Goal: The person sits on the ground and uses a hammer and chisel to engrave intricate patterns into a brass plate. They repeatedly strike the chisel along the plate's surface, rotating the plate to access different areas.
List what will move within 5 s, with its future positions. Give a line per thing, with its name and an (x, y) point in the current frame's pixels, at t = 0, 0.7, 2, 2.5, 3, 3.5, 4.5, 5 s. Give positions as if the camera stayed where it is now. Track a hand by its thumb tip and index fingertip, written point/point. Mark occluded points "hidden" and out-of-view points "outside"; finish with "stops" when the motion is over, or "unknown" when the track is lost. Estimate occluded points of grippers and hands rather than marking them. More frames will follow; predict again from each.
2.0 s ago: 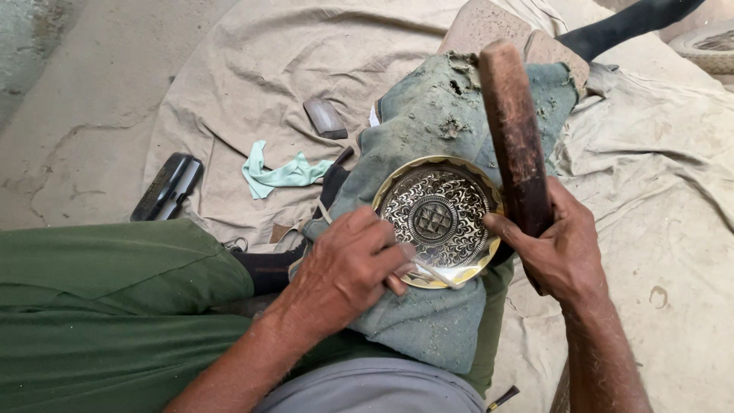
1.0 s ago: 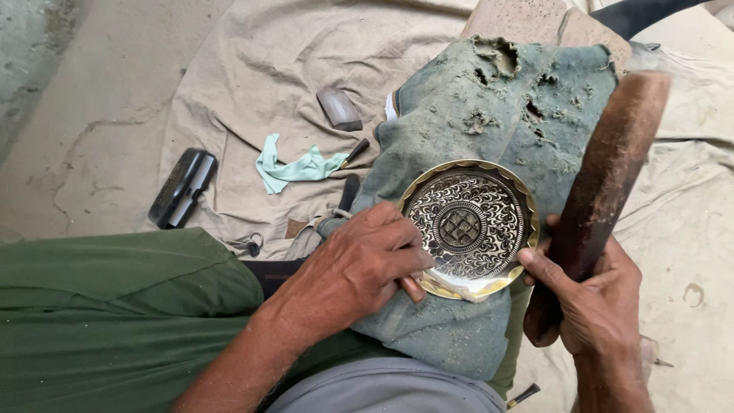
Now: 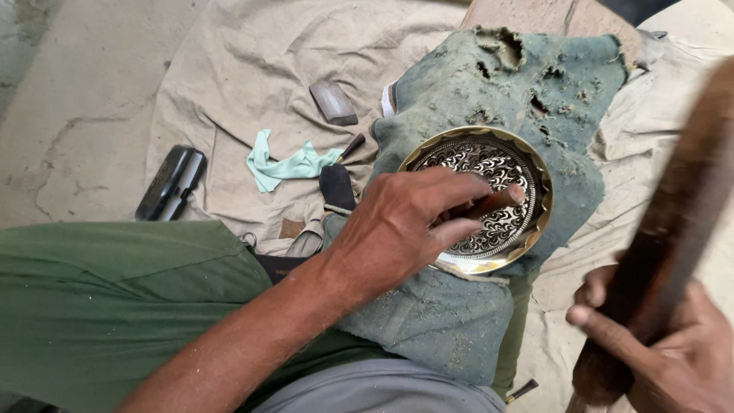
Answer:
wooden mallet stick: (665, 239) (693, 238) (605, 203) (615, 187) outside (640, 173) (636, 198) (639, 179)
small wooden-handled chisel: (495, 202) (499, 201) (464, 196) (458, 183) (462, 186) (471, 188) stops
left hand: (476, 233)/(490, 194) (475, 229)/(498, 185) (468, 215)/(471, 177) (470, 208)/(466, 161) (473, 214)/(473, 164) (473, 216)/(465, 167) (472, 216)/(470, 166) (477, 213)/(477, 165)
right hand: (580, 310)/(613, 268) (634, 279)/(663, 266) (651, 245)/(693, 226) (661, 238)/(699, 224) (664, 240)/(695, 228) (679, 244)/(702, 236) (681, 254)/(691, 253) (677, 248)/(685, 252)

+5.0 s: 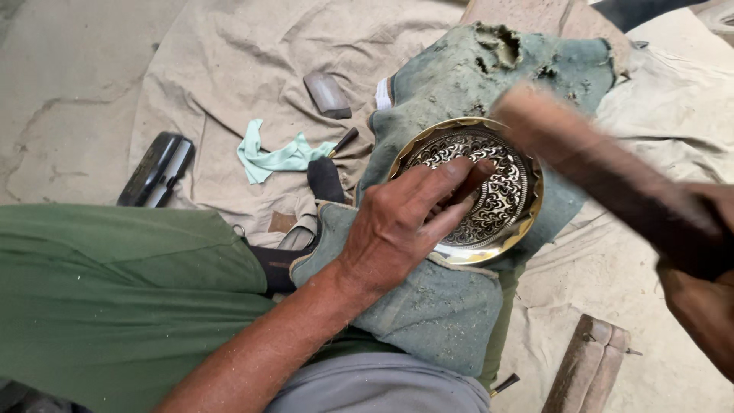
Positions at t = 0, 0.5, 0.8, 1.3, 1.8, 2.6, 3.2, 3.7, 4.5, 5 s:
engraved brass plate: (466, 190) (466, 190) (466, 190) (462, 210) (455, 218) stops
wooden mallet stick: (619, 181) (608, 272) hidden hidden hidden hidden hidden hidden (538, 300) (600, 206)
small wooden-handled chisel: (470, 184) (406, 189) (402, 270) (413, 257) (351, 206) (344, 180) (341, 152) (333, 182) (478, 222) (399, 180)
thin beige rope: (459, 267) (459, 267) (459, 267) (454, 265) (412, 234) (414, 204) (415, 185) stops
left hand: (470, 207)/(472, 160) (422, 217)/(421, 178) (412, 270)/(415, 244) (419, 256)/(422, 227) (356, 207)/(359, 167) (368, 205)/(353, 143) (370, 174)/(360, 135) (332, 188)/(341, 165) (465, 255)/(499, 206) (388, 206)/(411, 163)
right hand: (652, 247)/(659, 250) (543, 286)/(573, 266) (500, 307)/(508, 295) (478, 214)/(509, 177) (481, 208)/(499, 191) (475, 223)/(485, 207) (463, 219)/(479, 199) unknown

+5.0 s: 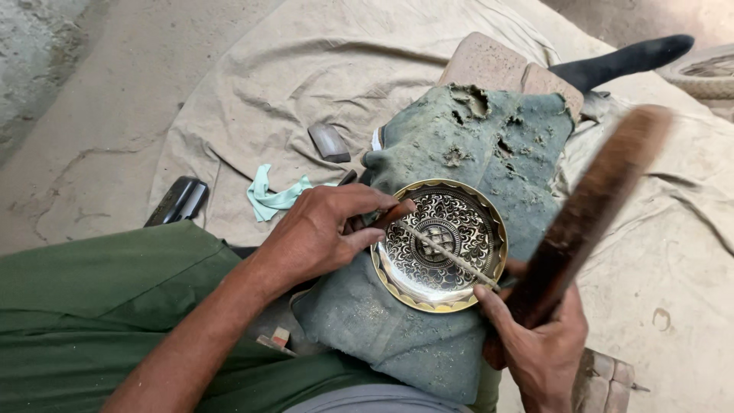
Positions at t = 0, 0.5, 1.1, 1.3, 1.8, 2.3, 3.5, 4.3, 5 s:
engraved brass plate: (438, 244) (451, 259) stops
wooden mallet stick: (577, 235) (572, 228) (655, 365) (667, 335) (638, 323) (606, 337) (645, 359) (640, 381) outside
small wooden-handled chisel: (392, 215) (414, 211) (489, 267) (499, 275) (499, 275) (502, 281) (511, 291) (508, 292) (507, 298)
left hand: (383, 239)/(402, 199) (409, 235)/(430, 204) (475, 299)/(509, 253) (480, 303)/(518, 263) (487, 306)/(523, 264) (487, 306)/(520, 271) (518, 296)/(520, 292) (505, 293)/(527, 284) (488, 312)/(519, 290)
right hand: (483, 295)/(513, 270) (507, 276)/(530, 260) (586, 371)/(602, 339) (580, 380)/(609, 359) (589, 390)/(610, 375) (606, 392)/(623, 371) outside outside outside

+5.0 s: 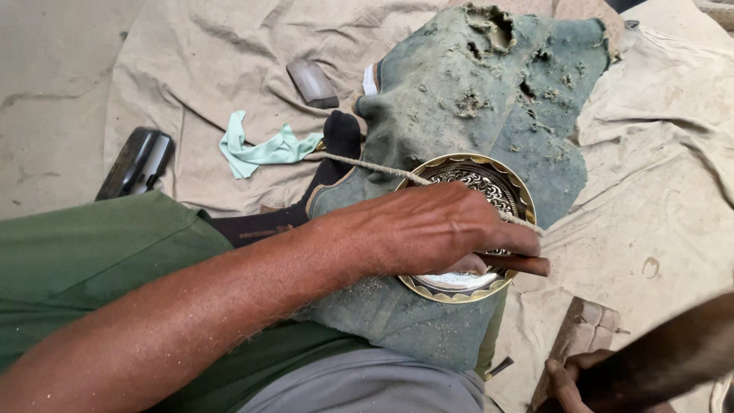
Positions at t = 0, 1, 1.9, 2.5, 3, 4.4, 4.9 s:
wooden mallet stick: (659, 359) (575, 344) (625, 389) (585, 282) (571, 284) (603, 318) (665, 338)
small wooden-handled chisel: (514, 264) (510, 273) (520, 252) (506, 245) (502, 250) (518, 267) (521, 272)
left hand: (492, 278)/(528, 256) (499, 281)/(520, 268) (507, 269)/(543, 244) (494, 268)/(529, 235) (497, 269)/(537, 246) (493, 295)/(541, 257) (491, 300)/(541, 262)
right hand: (553, 376)/(575, 358) (538, 383)/(550, 380) (566, 366)/(587, 366) (595, 326)/(603, 309) (578, 326)/(600, 301) (599, 363)/(620, 337) (588, 369)/(615, 350)

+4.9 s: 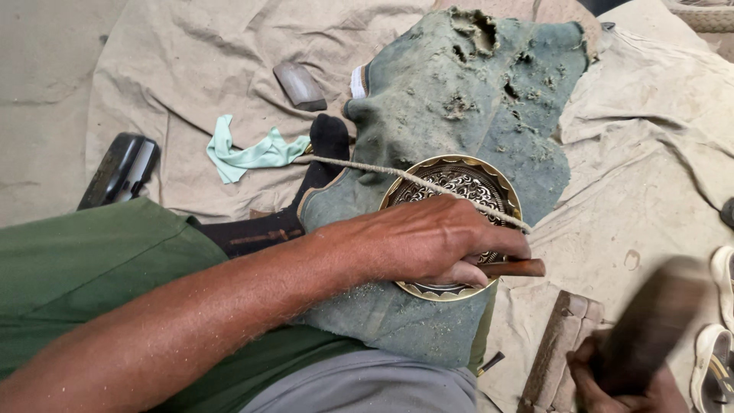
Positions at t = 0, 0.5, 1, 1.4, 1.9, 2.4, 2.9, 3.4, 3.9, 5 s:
wooden mallet stick: (648, 327) (627, 332) (574, 321) (631, 354) (661, 368) (660, 396) (547, 343) (591, 364) (626, 304) (637, 319)
small wooden-handled chisel: (510, 268) (511, 273) (505, 278) (505, 281) (505, 284) (504, 284) (498, 288) (510, 265) (502, 255) (511, 263)
left hand: (482, 297)/(529, 258) (479, 301)/(526, 264) (469, 302)/(523, 271) (469, 305)/(522, 273) (472, 308)/(522, 277) (468, 304)/(519, 279) (462, 305)/(518, 279) (486, 291)/(531, 254) (486, 274)/(517, 245) (487, 286)/(533, 250)
right hand: (577, 360)/(601, 340) (568, 367)/(584, 352) (565, 356)/(577, 346) (558, 366)/(574, 355) (556, 372)/(570, 364) (555, 365)/(580, 364) (531, 360)/(555, 358) (516, 355)/(537, 353) (555, 351)/(574, 326) (581, 356)/(604, 336)

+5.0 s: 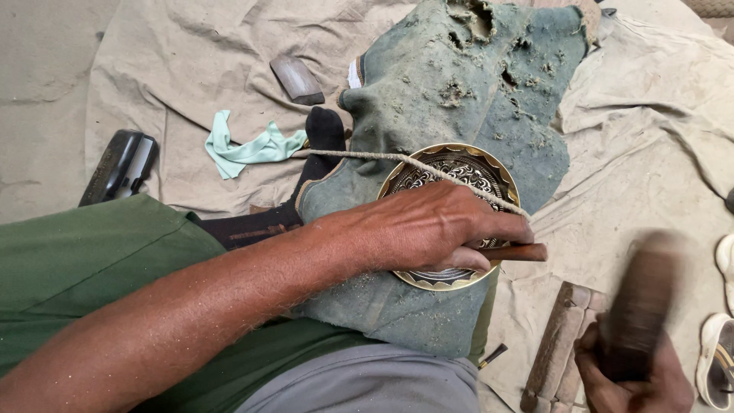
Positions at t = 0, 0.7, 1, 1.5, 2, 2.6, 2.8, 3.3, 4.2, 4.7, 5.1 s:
wooden mallet stick: (640, 307) (664, 352) (657, 371) (655, 372) (655, 396) (655, 404) (557, 342) (599, 386) (611, 268) (651, 246) (648, 249)
small wooden-handled chisel: (512, 252) (513, 260) (511, 264) (510, 269) (510, 270) (506, 274) (501, 279) (502, 280) (497, 223) stops
left hand: (487, 276)/(533, 239) (482, 284)/(534, 253) (479, 288)/(533, 259) (476, 288)/(524, 265) (476, 289)/(522, 268) (471, 291)/(518, 270) (468, 292)/(517, 271) (472, 292)/(524, 272) (483, 251)/(510, 203) (486, 254)/(514, 209) (487, 256)/(514, 214)
right hand: (584, 346)/(607, 325) (570, 356)/(586, 347) (569, 360)/(585, 351) (562, 362)/(576, 353) (556, 370)/(579, 360) (556, 370)/(575, 376) (543, 375)/(565, 362) (538, 366)/(556, 359) (599, 328)/(614, 300) (601, 319)/(613, 291) (595, 310)/(609, 285)

